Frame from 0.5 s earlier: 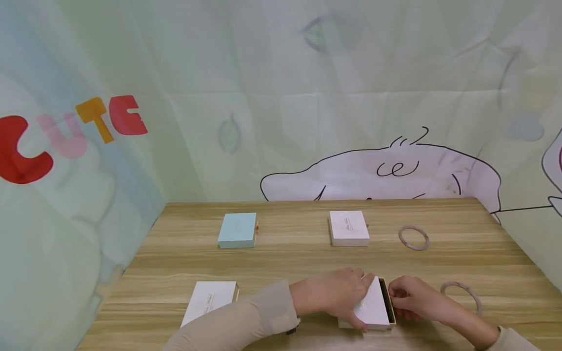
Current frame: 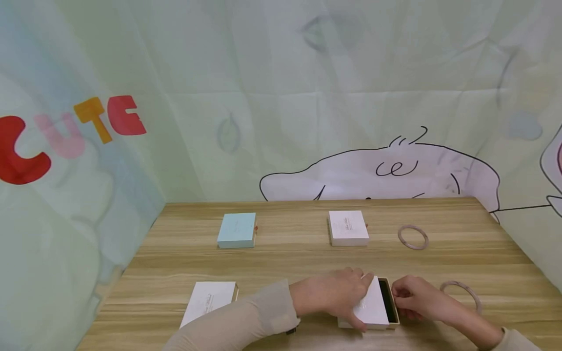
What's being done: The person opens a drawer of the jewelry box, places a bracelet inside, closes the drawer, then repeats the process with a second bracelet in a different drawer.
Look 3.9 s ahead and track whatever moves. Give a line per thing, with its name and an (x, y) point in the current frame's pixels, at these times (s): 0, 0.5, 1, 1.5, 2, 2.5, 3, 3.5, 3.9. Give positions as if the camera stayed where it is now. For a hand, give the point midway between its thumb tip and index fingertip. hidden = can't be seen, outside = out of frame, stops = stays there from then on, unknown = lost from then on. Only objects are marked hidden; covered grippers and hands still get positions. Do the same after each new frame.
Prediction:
white jewelry box's sliding drawer: (388, 302) (391, 302) (394, 302) (397, 303) (398, 302) stops
right hand: (382, 302) (386, 302) (391, 302) (397, 302) (399, 302) (402, 302) stops

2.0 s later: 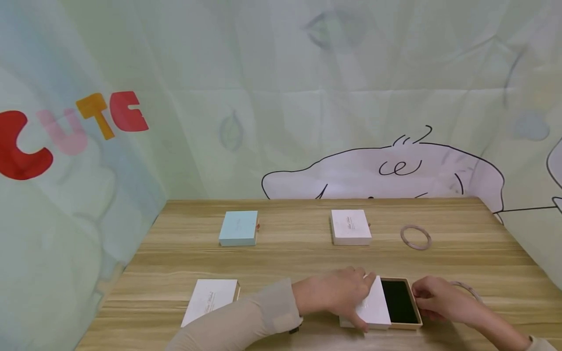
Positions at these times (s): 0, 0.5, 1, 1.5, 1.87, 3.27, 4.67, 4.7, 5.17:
right hand: (402, 302) (404, 302) (404, 302) (406, 303) (406, 303) (412, 299) (436, 289) (436, 289) (438, 294)

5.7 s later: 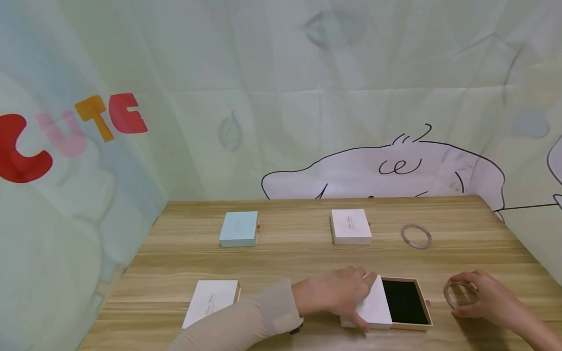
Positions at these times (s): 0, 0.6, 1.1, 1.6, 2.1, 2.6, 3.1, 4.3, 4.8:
pale purple bangle bracelet: (464, 296) (463, 296) (464, 295) (465, 294) (466, 292) (467, 289) (462, 286) (442, 287) (430, 290)
right hand: (438, 294) (437, 293) (437, 293) (439, 290) (442, 290) (442, 287) (438, 285) (418, 288) (405, 290)

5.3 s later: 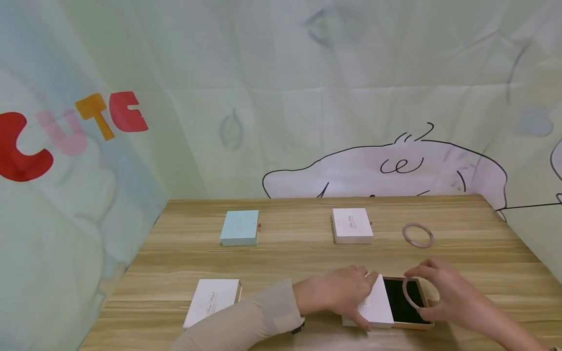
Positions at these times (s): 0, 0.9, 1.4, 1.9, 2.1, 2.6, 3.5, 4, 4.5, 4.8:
pale purple bangle bracelet: (422, 293) (414, 298) (408, 300) (406, 300) stops
right hand: (397, 292) (389, 299) (383, 300) (381, 299) (381, 300) (379, 299) (378, 299) (378, 298) (381, 290) (388, 280)

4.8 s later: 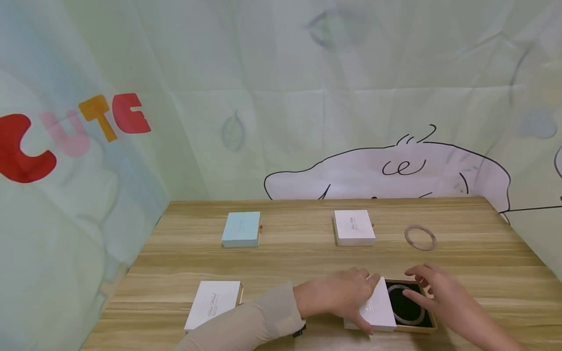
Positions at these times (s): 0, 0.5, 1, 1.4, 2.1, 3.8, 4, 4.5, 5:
right hand: (390, 283) (411, 274) (415, 283) (417, 291) (414, 299) unknown

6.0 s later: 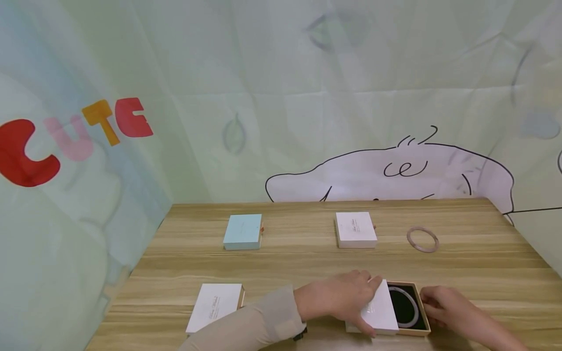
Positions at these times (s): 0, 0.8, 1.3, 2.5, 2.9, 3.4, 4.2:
right hand: (408, 308) (405, 307) (404, 307) (398, 307) (396, 306) (393, 306) (389, 306)

